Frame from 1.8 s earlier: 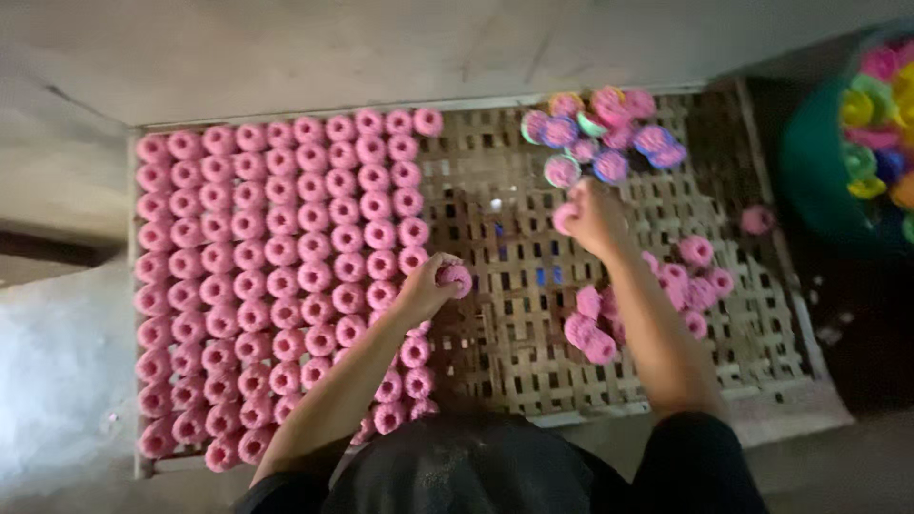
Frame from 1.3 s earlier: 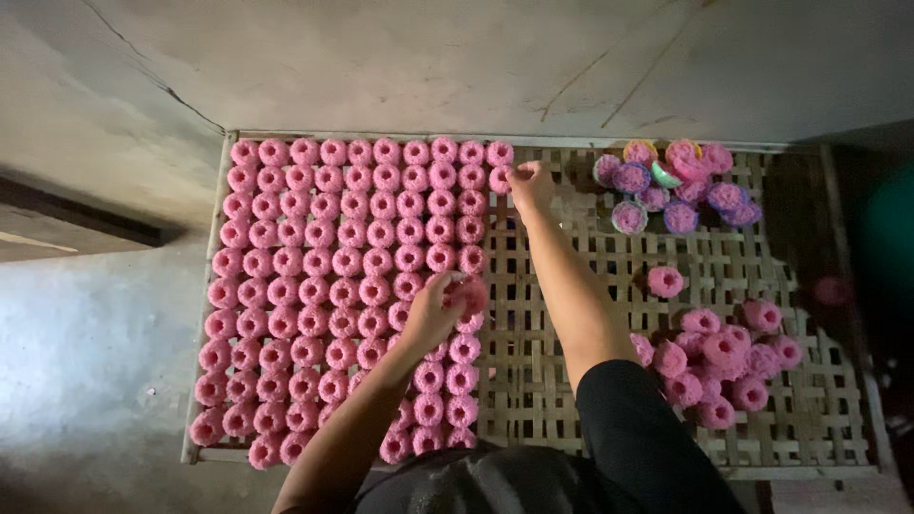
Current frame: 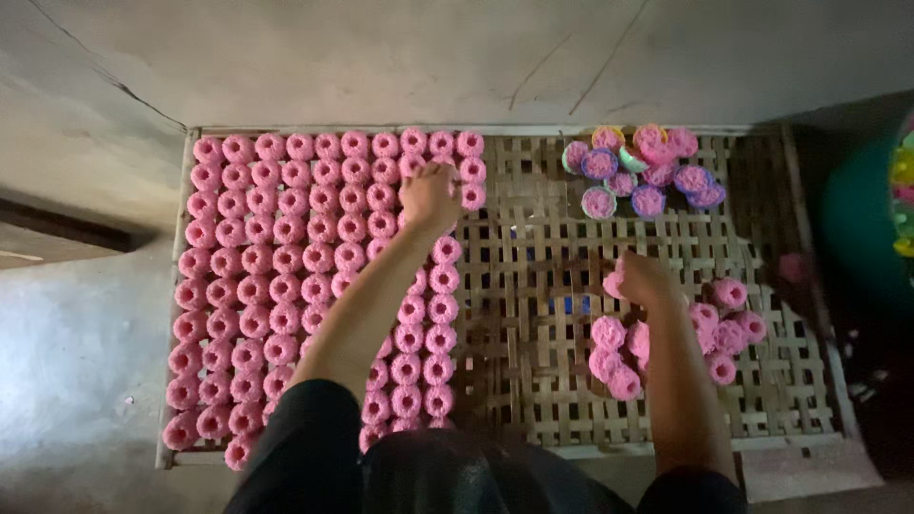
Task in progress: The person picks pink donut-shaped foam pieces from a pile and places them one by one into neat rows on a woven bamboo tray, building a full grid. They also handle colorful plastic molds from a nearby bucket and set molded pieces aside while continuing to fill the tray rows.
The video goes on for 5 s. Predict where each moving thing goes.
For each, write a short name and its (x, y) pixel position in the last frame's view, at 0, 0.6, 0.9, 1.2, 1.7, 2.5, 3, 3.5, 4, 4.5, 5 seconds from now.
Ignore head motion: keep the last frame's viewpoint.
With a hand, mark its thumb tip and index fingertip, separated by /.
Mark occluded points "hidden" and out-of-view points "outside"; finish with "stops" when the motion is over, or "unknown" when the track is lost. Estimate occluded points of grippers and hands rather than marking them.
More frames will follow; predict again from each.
pink foam ring: (615, 283) (466, 228) (459, 235) stops
pink foam ring: hidden hidden hidden (606, 358) (532, 303) (473, 267) (461, 264) stops
pink foam ring: hidden hidden hidden (633, 351) (583, 337) (482, 319) (464, 292) (459, 299) stops
pink foam ring: hidden hidden hidden hidden hidden (600, 385) (600, 385) (600, 385) (535, 349) (466, 354) (460, 336)
pink foam ring: hidden hidden hidden hidden hidden (619, 409) (619, 409) (619, 410) (605, 433) (494, 387) (458, 365)
left hand: (457, 190)/(455, 178) (417, 267)/(417, 253) (454, 306)/(455, 292) (562, 351)/(562, 331) (541, 315)/(532, 298) (476, 267)/(463, 244) (459, 258)/(455, 250) (560, 374)/(564, 361) (534, 368)/(532, 326) (466, 358)/(464, 330) (455, 340)/(444, 333)
right hand: (615, 276)/(622, 267) (448, 212)/(466, 213) (496, 249)/(513, 229) (650, 364)/(656, 340) (579, 355)/(596, 345) (488, 318)/(499, 313) (462, 285)/(472, 289) (622, 397)/(627, 380) (612, 436)/(630, 433) (495, 396)/(514, 384) (457, 377)/(470, 374)

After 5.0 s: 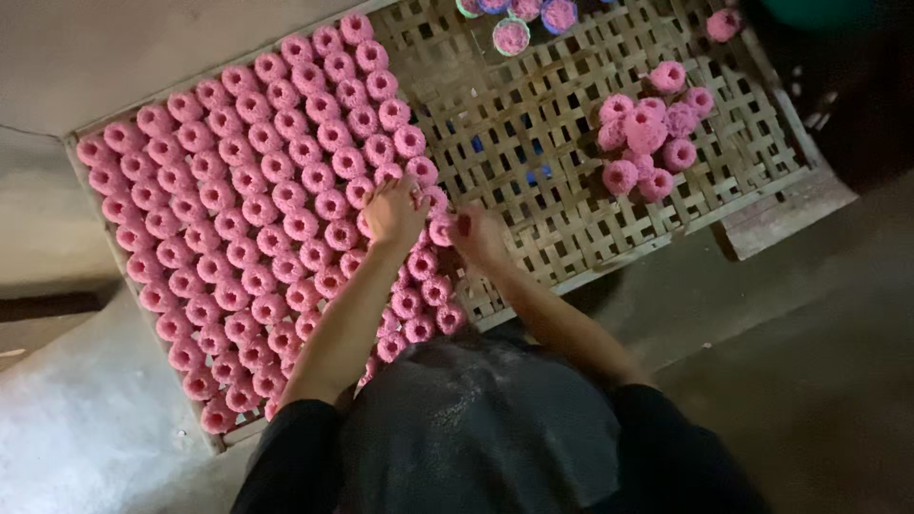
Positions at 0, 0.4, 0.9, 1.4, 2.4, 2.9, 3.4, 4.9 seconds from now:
pink foam ring: hidden hidden (588, 143) (484, 145) (458, 250) stops
pink foam ring: (620, 177) (620, 177) (619, 199) (487, 257) (465, 283) (472, 278) stops
pink foam ring: (656, 184) (656, 184) (656, 184) (656, 184) (656, 184) (657, 186) (499, 311) hidden
left hand: (426, 195)/(414, 194) (464, 183)/(460, 172) (642, 140)/(615, 127) (508, 132)/(499, 123) (429, 319)/(432, 285) (434, 320)/(440, 293) (455, 313)/(465, 293) (561, 9)/(538, 1)
right hand: (441, 224)/(452, 218) (574, 186)/(580, 175) (631, 205)/(653, 178) (500, 251)/(506, 232) (453, 300)/(455, 294) (661, 181)/(674, 161) (497, 316)/(504, 303) outside

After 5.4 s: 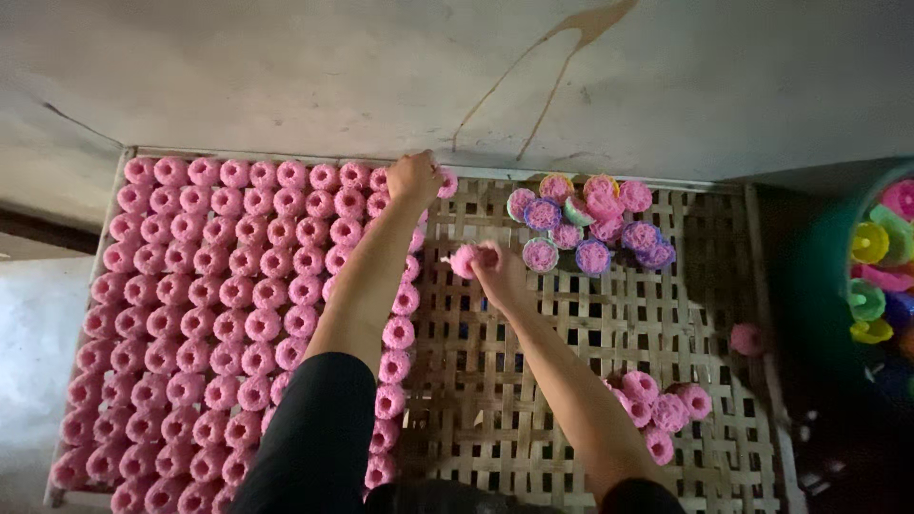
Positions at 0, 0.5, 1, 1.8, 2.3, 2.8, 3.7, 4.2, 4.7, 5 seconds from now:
pink foam ring: (466, 261) (439, 212) stops
pink foam ring: hidden hidden hidden (569, 318) (439, 239) (432, 244) stops
pink foam ring: (747, 338) (747, 338) (745, 350) (627, 298) (459, 279) (431, 277) stops
pink foam ring: hidden hidden hidden hidden hidden hidden (523, 327) (427, 310) stops
pink foam ring: hidden hidden hidden hidden hidden hidden (490, 388) (437, 390) (422, 410) (422, 399)
pink foam ring: hidden hidden hidden hidden hidden hidden hidden hidden (473, 360) (450, 360)
left hand: (444, 172)/(435, 158) (445, 177)/(430, 155) (475, 233)/(474, 219) (571, 337)/(567, 305) (434, 242)/(420, 223) (436, 247)/(425, 228) (481, 399)/(473, 372) (416, 403)/(417, 368) (414, 418)/(407, 392) (410, 404)/(402, 378)
right hand: (467, 253)/(478, 241) (439, 191)/(445, 192) (730, 301)/(721, 297) (641, 312)/(655, 299) (456, 273)/(468, 271) (451, 295)/(462, 269) (528, 333)/(548, 315) (447, 365)/(446, 351) (477, 385)/(464, 362) (442, 363)/(445, 350)

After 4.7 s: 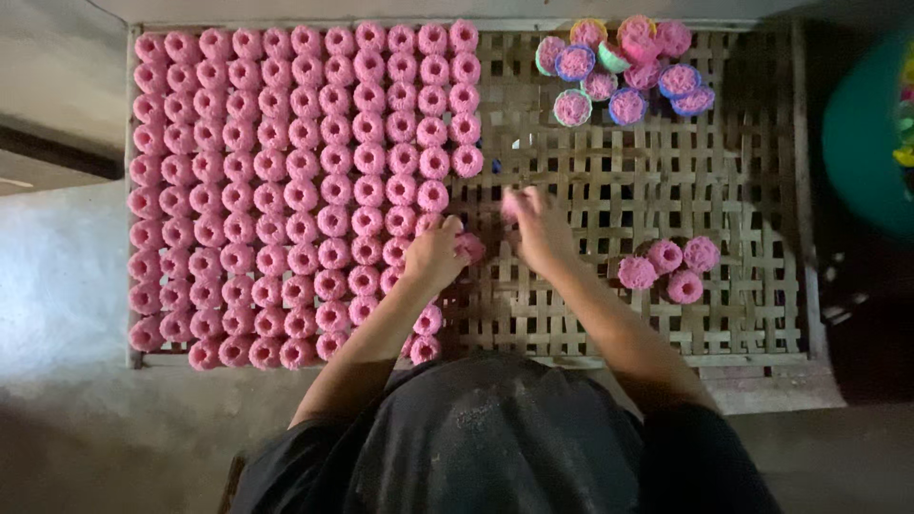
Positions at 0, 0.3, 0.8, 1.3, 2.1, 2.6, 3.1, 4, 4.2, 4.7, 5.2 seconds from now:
pink foam ring: (511, 207) (490, 207) (461, 204) (461, 207) (461, 207) (461, 207) hidden hidden hidden hidden hidden
pink foam ring: (664, 256) (664, 256) (664, 256) (660, 267) (470, 267) (457, 268) (457, 268) (457, 268) (457, 268) (457, 268) hidden
pink foam ring: (637, 273) (637, 273) (637, 273) (637, 273) (463, 298) (461, 294) (456, 293) (456, 293) (456, 293) (456, 293) hidden
pink foam ring: (685, 287) (685, 287) (685, 287) (685, 287) (685, 287) (685, 287) (682, 298) (448, 332) (448, 332) (448, 332) hidden
pink foam ring: (700, 254) (700, 254) (700, 254) (700, 254) (700, 254) (700, 254) (700, 254) (711, 258) (713, 259) (455, 353) hidden
left hand: (464, 250)/(455, 229) (459, 238)/(451, 214) (448, 237)/(444, 210) (562, 272)/(601, 264) (448, 322)/(461, 303) (442, 326)/(454, 308) (459, 327)/(464, 310) (387, 316)/(389, 303) (384, 317)/(386, 304) (386, 314)/(388, 300) (506, 212)/(509, 194)
right hand: (520, 218)/(508, 194) (488, 195)/(490, 182) (471, 198)/(483, 188) (682, 279)/(687, 251) (465, 266)/(481, 259) (465, 252)/(469, 230) (690, 295)/(717, 290) (636, 247)/(647, 246) (685, 267)/(711, 251) (453, 359)/(461, 348) (619, 198)/(620, 188)

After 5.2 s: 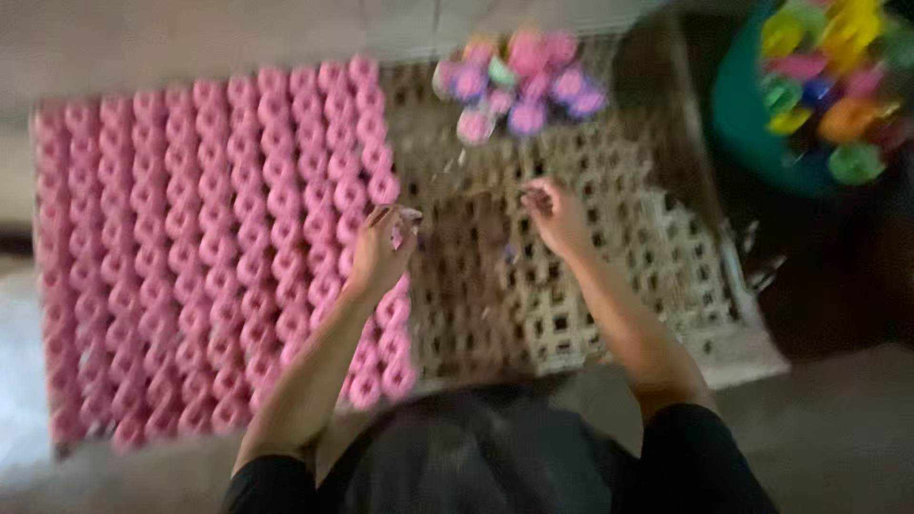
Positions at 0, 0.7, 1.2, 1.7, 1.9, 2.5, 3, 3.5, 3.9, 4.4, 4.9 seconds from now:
pink plastic mold: hidden hidden (609, 253) (817, 143) (858, 67) stops
yellow plastic mold: hidden hidden (532, 204) (573, 211) (654, 215) (752, 209) outside stops
blue plastic mold: hidden hidden (623, 174) (623, 174) (623, 174) (630, 169) (675, 179) (705, 198) (776, 162) outside outside
blue plastic mold: hidden hidden (628, 197) (628, 197) (628, 197) (628, 197) (628, 197) (628, 197) (641, 204) (659, 214) (667, 209)
green plastic mold: (476, 126) (492, 177) (501, 250) stops
left hand: (410, 226)/(411, 208) (541, 105)/(516, 74) (521, 212)/(512, 188) (560, 203)/(565, 192) (630, 197)/(637, 194) (647, 168)/(640, 135) (691, 178)/(690, 160) (664, 199)/(660, 179) (632, 216)/(643, 187) (669, 231)/(713, 187) (637, 203)/(636, 170)
right hand: (520, 198)/(522, 188) (549, 90)/(547, 75) (636, 263)/(638, 236) (862, 166)/(848, 166) (744, 211)/(723, 203) (725, 227)/(743, 212) (703, 200)/(687, 194) (698, 224)/(724, 203) (761, 186)/(811, 169) (671, 232)/(671, 229) (673, 223)/(706, 206)

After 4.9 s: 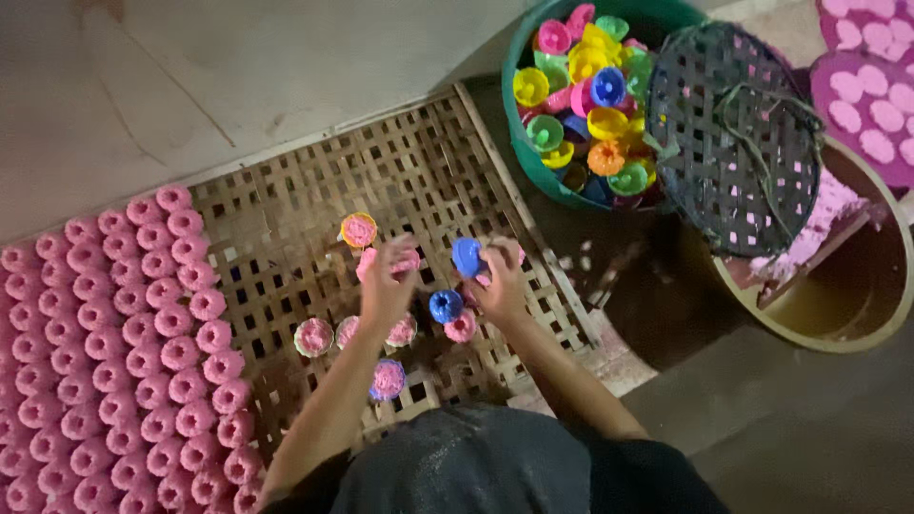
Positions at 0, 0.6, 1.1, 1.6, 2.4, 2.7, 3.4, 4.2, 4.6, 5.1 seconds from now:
blue plastic mold: (467, 257) (546, 32) (546, 32) (546, 32) (546, 32) (546, 32) (546, 32) (546, 32) (546, 32) hidden
yellow plastic mold: (358, 230) (362, 218) (423, 231) (444, 239) (604, 99) stops
pink plastic mold: (368, 264) (368, 264) (371, 260) (373, 257) (448, 216) (486, 206) (626, 34) hidden hidden hidden
pink plastic mold: (406, 259) (406, 259) (406, 259) (406, 259) (411, 260) (412, 260) (420, 236) hidden hidden hidden
green plastic mold: (389, 292) (389, 292) (389, 292) (389, 292) hidden hidden hidden (421, 242) (441, 216) (614, 66)
green plastic mold: (400, 330) (400, 330) (400, 330) (400, 330) (400, 330) (400, 330) (400, 330) (400, 330) (404, 333) (426, 270)
left hand: (416, 265)/(406, 235) (383, 223)/(360, 200) (424, 261)/(398, 201) (388, 266)/(370, 240) (443, 263)/(420, 191) (415, 280)/(399, 233) (417, 279)/(388, 217) (434, 278)/(401, 223) (413, 350)/(391, 310) (421, 322)/(383, 259)
right hand: (462, 273)/(481, 251) (541, 137)/(577, 104) (433, 237)/(436, 228) (436, 252)/(443, 215) (450, 236)/(459, 221) (477, 227)/(496, 217) (419, 256)/(429, 242) (427, 261)/(427, 247) (452, 234)/(451, 216) (423, 293)/(427, 276)

